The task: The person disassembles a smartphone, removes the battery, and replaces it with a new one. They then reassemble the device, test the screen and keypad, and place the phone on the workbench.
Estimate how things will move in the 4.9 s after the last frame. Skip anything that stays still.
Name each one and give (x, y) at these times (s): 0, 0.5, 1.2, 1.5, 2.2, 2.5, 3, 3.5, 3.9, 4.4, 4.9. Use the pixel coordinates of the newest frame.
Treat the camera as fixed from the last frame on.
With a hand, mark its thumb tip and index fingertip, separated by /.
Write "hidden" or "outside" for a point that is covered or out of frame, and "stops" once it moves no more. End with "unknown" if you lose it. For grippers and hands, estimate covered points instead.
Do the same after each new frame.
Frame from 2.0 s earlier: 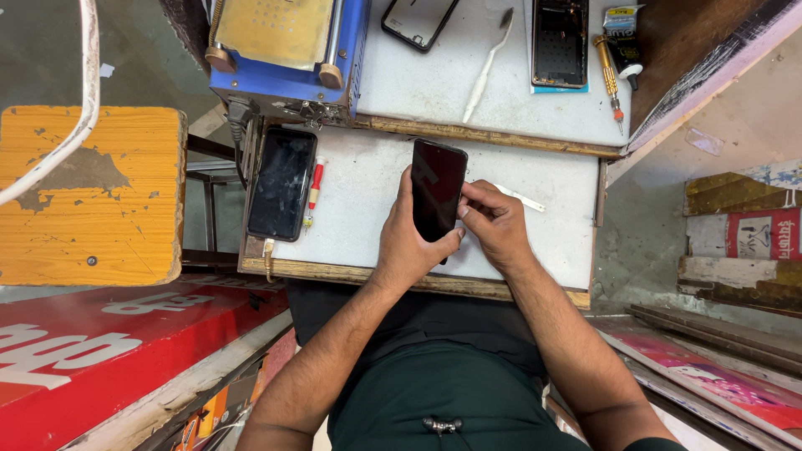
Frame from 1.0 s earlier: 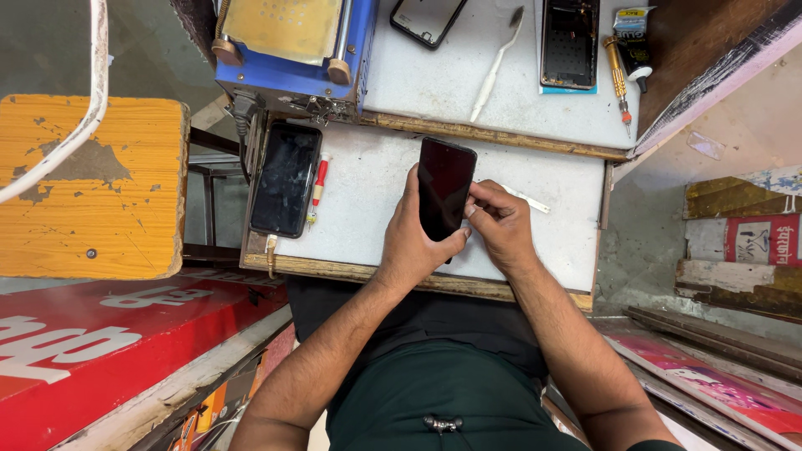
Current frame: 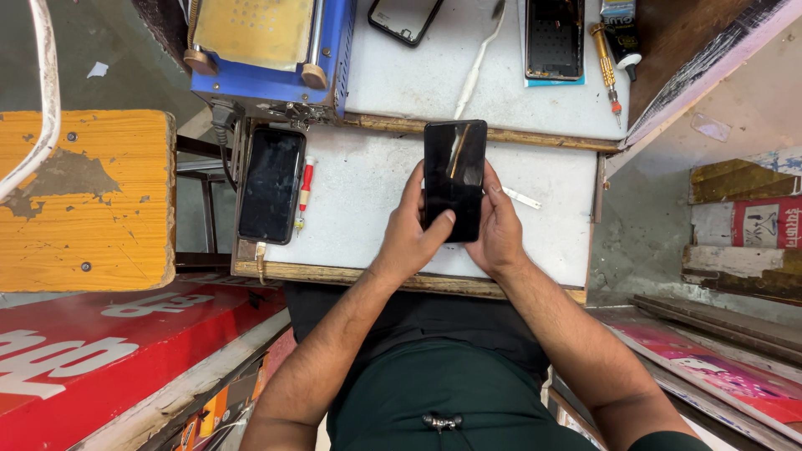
left hand: (447, 217)/(425, 158) (441, 237)/(427, 167) (444, 232)/(426, 167) (450, 224)/(427, 167) (449, 226)/(427, 168) (450, 225)/(428, 167) (442, 234)/(428, 168) (440, 231)/(429, 169) (425, 202)/(431, 172) (427, 200)/(436, 173) (425, 200)/(439, 178)
right hand: (494, 183)/(473, 154) (458, 206)/(472, 159) (479, 197)/(472, 159) (482, 196)/(472, 159) (478, 201)/(471, 157) (480, 202)/(474, 158) (470, 201)/(474, 159) (481, 205)/(474, 156) (479, 200)/(475, 154) (473, 139)/(468, 121) (473, 145)/(470, 124)

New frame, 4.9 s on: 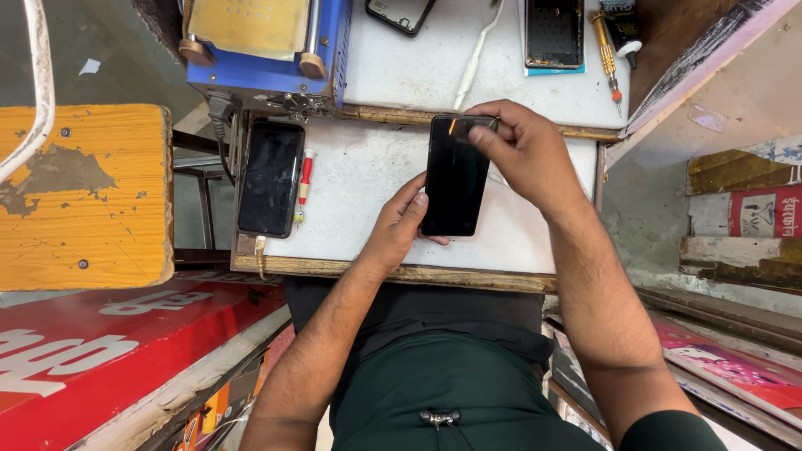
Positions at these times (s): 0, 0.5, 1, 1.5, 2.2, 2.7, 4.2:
right hand: (472, 136)/(469, 115) (482, 131)/(474, 125) (465, 189)/(494, 114) (470, 164)/(484, 134) (481, 182)/(485, 134) (504, 143)/(482, 137) (453, 229)/(465, 161)

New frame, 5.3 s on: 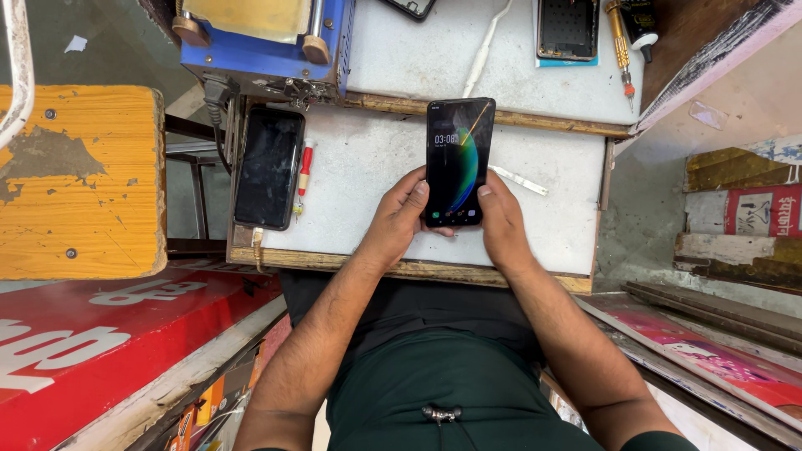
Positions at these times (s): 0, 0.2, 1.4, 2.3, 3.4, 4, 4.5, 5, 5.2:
black touchscreen smartphone: (457, 163) (456, 163) (455, 165) (472, 157) (463, 161) (435, 181) (438, 181) (429, 183) (429, 182)
left hand: (423, 182)/(444, 165) (421, 181)/(442, 166) (419, 189)/(432, 164) (429, 209)/(428, 173) (443, 212)/(424, 173) (428, 214)/(423, 177) (429, 206)/(432, 174) (398, 188)/(421, 174) (396, 185)/(419, 171)
right hand: (481, 188)/(461, 173) (454, 199)/(459, 175) (482, 192)/(456, 186) (491, 190)/(463, 177) (488, 190)/(456, 175) (471, 198)/(438, 194) (479, 191)/(442, 191) (462, 203)/(436, 187) (453, 213)/(441, 175)

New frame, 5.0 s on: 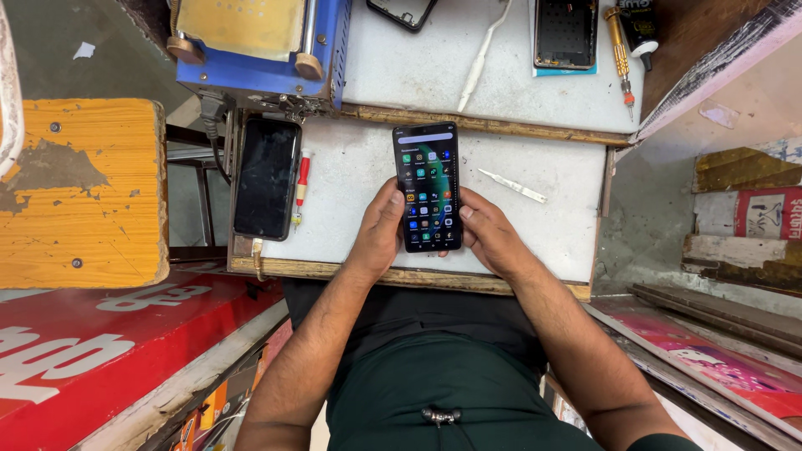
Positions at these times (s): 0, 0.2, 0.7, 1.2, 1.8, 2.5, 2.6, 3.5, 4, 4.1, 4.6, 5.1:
black touchscreen smartphone: (429, 188) (429, 186) (418, 174) (421, 174) (422, 172) (438, 183) (439, 183) (435, 185) (438, 186) (441, 186) (460, 169) (460, 168)
left hand: (397, 193)/(421, 179) (396, 190)/(419, 175) (386, 182)/(412, 165) (389, 184)/(413, 167) (389, 185)/(413, 165) (404, 185)/(428, 170) (404, 185)/(429, 171) (401, 182)/(428, 171) (408, 185)/(433, 175) (411, 187)/(431, 172) (430, 226)/(434, 164) (439, 229)/(426, 157)
right hand: (462, 208)/(437, 191) (453, 218)/(441, 179) (442, 232)/(446, 164) (443, 225)/(451, 164) (447, 225)/(453, 164) (453, 214)/(446, 177) (452, 213)/(444, 179) (450, 226)/(437, 180) (458, 196)/(440, 182) (464, 194)/(443, 180) (485, 184)/(462, 162) (490, 185)/(460, 160)

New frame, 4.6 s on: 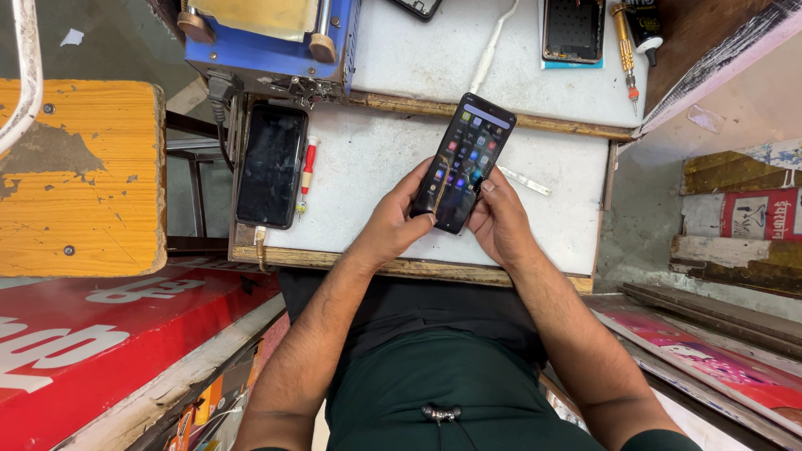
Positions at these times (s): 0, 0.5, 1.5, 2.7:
right hand: (486, 180)/(463, 158) (492, 180)/(461, 156) (492, 181)/(464, 153) (474, 199)/(465, 160)

